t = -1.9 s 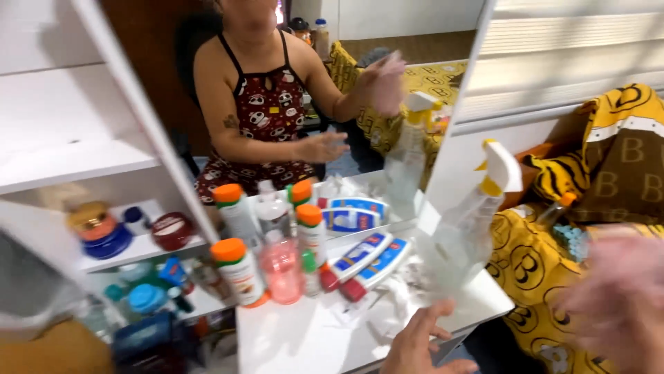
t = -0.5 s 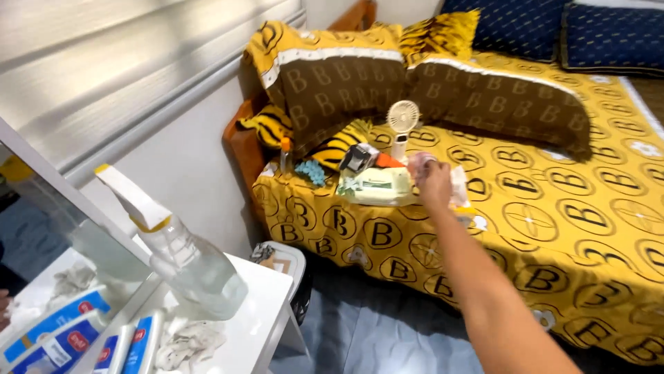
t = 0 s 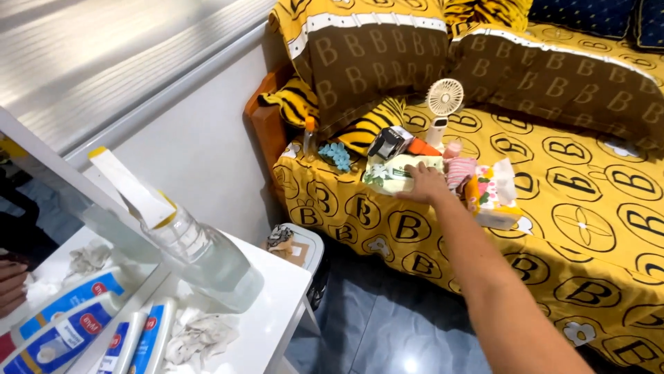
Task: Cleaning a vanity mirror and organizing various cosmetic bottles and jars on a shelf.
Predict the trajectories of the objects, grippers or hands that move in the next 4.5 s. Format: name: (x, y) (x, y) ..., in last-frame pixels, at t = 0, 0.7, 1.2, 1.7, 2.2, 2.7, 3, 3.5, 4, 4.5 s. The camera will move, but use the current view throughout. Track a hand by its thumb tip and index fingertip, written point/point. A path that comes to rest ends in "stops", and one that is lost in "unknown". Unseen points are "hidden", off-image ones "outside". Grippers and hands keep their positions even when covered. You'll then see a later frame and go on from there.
pale yellow baby wipes pack: (399, 175) (405, 176) outside outside outside outside outside outside outside outside
right hand: (399, 193)/(404, 165) (433, 164)/(436, 168) outside outside outside outside outside outside outside outside

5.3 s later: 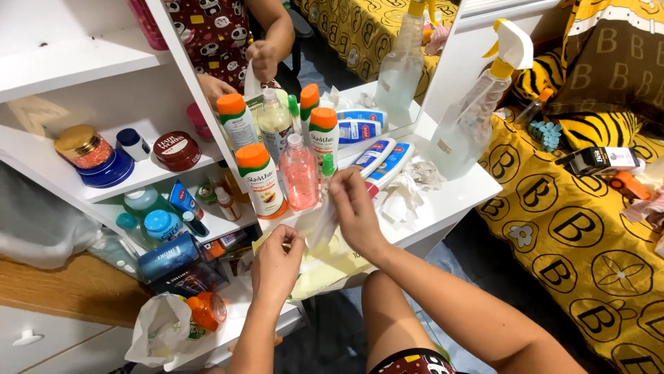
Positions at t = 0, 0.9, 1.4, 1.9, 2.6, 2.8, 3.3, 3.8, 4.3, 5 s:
white wet wipe: (324, 223) (255, 250) (243, 210) (218, 165) (100, 41) (106, 38) (87, 36) (43, 23) (16, 1) outside
small dark pink bottle: (148, 24) (148, 24) (148, 24) outside outside outside outside outside outside outside
left hand: (300, 237)/(296, 240) (251, 244)/(260, 226) (126, 5)/outside outside outside outside outside outside outside outside
right hand: (332, 187)/(332, 188) (264, 242)/(254, 218) (272, 193)/(257, 186) (246, 154)/(241, 153) (122, 35)/(139, 29) (137, 22)/(146, 16) (108, 12)/(111, 22) (79, 10)/(73, 8) outside/(31, 10) outside

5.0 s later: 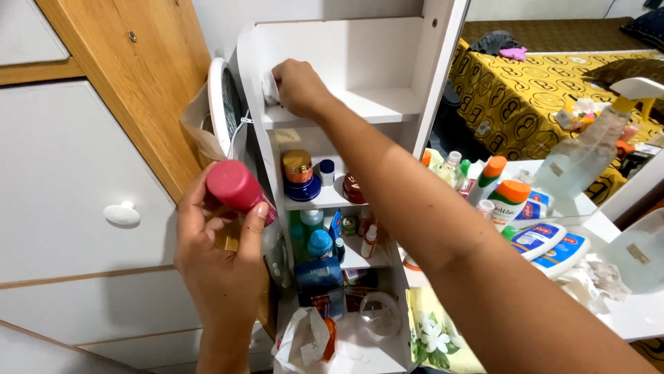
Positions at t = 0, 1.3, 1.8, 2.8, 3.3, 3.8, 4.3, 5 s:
white wet wipe: (270, 88) (353, 126) (627, 267) (620, 267) (625, 260) (627, 255) (644, 254) (402, 95)
small dark pink bottle: (242, 192) (304, 195) (414, 226) (510, 236) (515, 241) (571, 258) (609, 285) (429, 196)
left hand: (260, 205)/(217, 171) (317, 211)/(279, 174) (427, 242)/(397, 199) (523, 261)/(498, 213) (527, 263)/(507, 212) (593, 280)/(573, 237) (624, 292)/(619, 266) (443, 206)/(418, 170)
right hand: (283, 88)/(274, 91) (362, 126)/(361, 128) (623, 274)/(620, 251) (639, 260)/(650, 261) (641, 255)/(644, 245) (643, 252)/(646, 244) (633, 258)/(628, 246) (432, 103)/(431, 95)

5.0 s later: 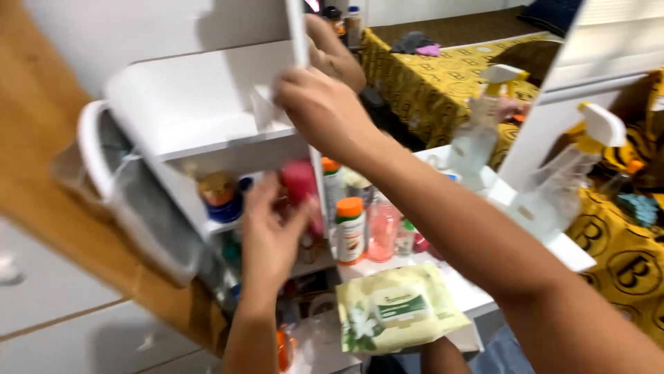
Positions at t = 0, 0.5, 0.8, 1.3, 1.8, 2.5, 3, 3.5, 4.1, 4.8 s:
white wet wipe: (265, 106) (198, 121) (247, 85) (182, 88) (93, 91) (191, 118) (161, 150) hidden hidden hidden
small dark pink bottle: (302, 192) (201, 197) (189, 215) (188, 213) (184, 216) (180, 222) (197, 226) (210, 226) (214, 225) (216, 226)
left hand: (313, 200)/(290, 171) (210, 200)/(190, 186) (202, 220)/(180, 198) (202, 223)/(178, 200) (200, 225)/(174, 201) (195, 230)/(168, 207) (212, 233)/(186, 208) (223, 236)/(199, 212) (226, 234)/(204, 212) (228, 234)/(206, 212)
right hand: (293, 110)/(291, 103) (211, 131)/(206, 129) (252, 63)/(246, 65) (196, 30)/(198, 47) (114, 84)/(88, 80) (195, 108)/(179, 112) (157, 133)/(152, 136) (252, 109)/(254, 113) (279, 110)/(279, 113) (285, 107)/(291, 114)

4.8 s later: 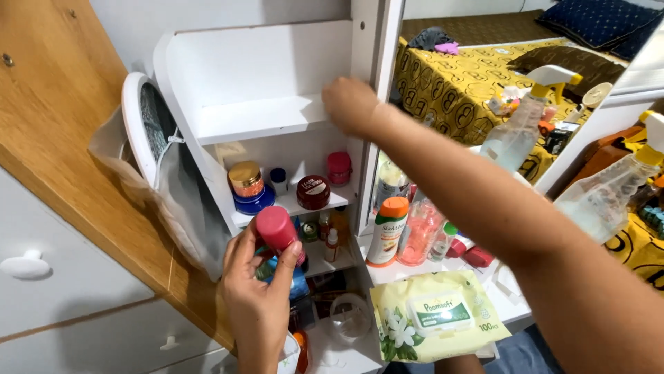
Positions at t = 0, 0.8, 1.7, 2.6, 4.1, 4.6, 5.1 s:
white wet wipe: hidden hidden hidden (356, 269) hidden hidden (405, 312)
small dark pink bottle: (280, 235) (270, 234) (268, 244) (356, 288) (334, 282) (336, 301) (364, 282)
left hand: (295, 244)/(268, 218) (287, 245)/(258, 220) (283, 254)/(258, 229) (371, 306)/(353, 277) (315, 297)/(341, 282) (363, 312)/(323, 272) (390, 291)/(363, 268)
right hand: (337, 104)/(341, 111) (281, 125)/(280, 125) (341, 125)/(342, 127) (375, 275)/(354, 261) (361, 333)/(348, 304) (361, 320)/(345, 290) (418, 310)/(396, 298)

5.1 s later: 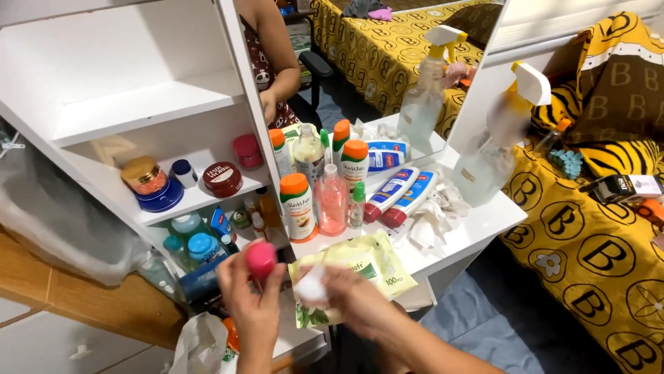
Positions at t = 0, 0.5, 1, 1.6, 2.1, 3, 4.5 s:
white wet wipe: (311, 284) hidden hidden hidden (295, 259) hidden hidden
small dark pink bottle: (260, 263) (340, 226) (322, 227) stops
SkinWhite papaya lotion bottle with orange cap: (299, 208) (299, 208) (299, 211) (285, 222) (133, 8) (190, 11) (190, 11)
second SkinWhite lotion bottle with orange cap: (354, 168) (354, 168) (354, 168) (354, 168) (354, 168) (358, 173) (177, 25)
left hand: (283, 267)/(258, 249) (317, 248)/(276, 204) (311, 217)/(290, 198) (292, 231)/(276, 205) (157, 19)/outside (239, 127)/(216, 111) (189, 29)/outside
right hand: (323, 280)/(304, 272) (335, 245)/(340, 210) (324, 244)/(328, 221) (288, 201)/(271, 183) (302, 244)/(285, 248) (356, 165)/(362, 149) (337, 214)/(332, 218)

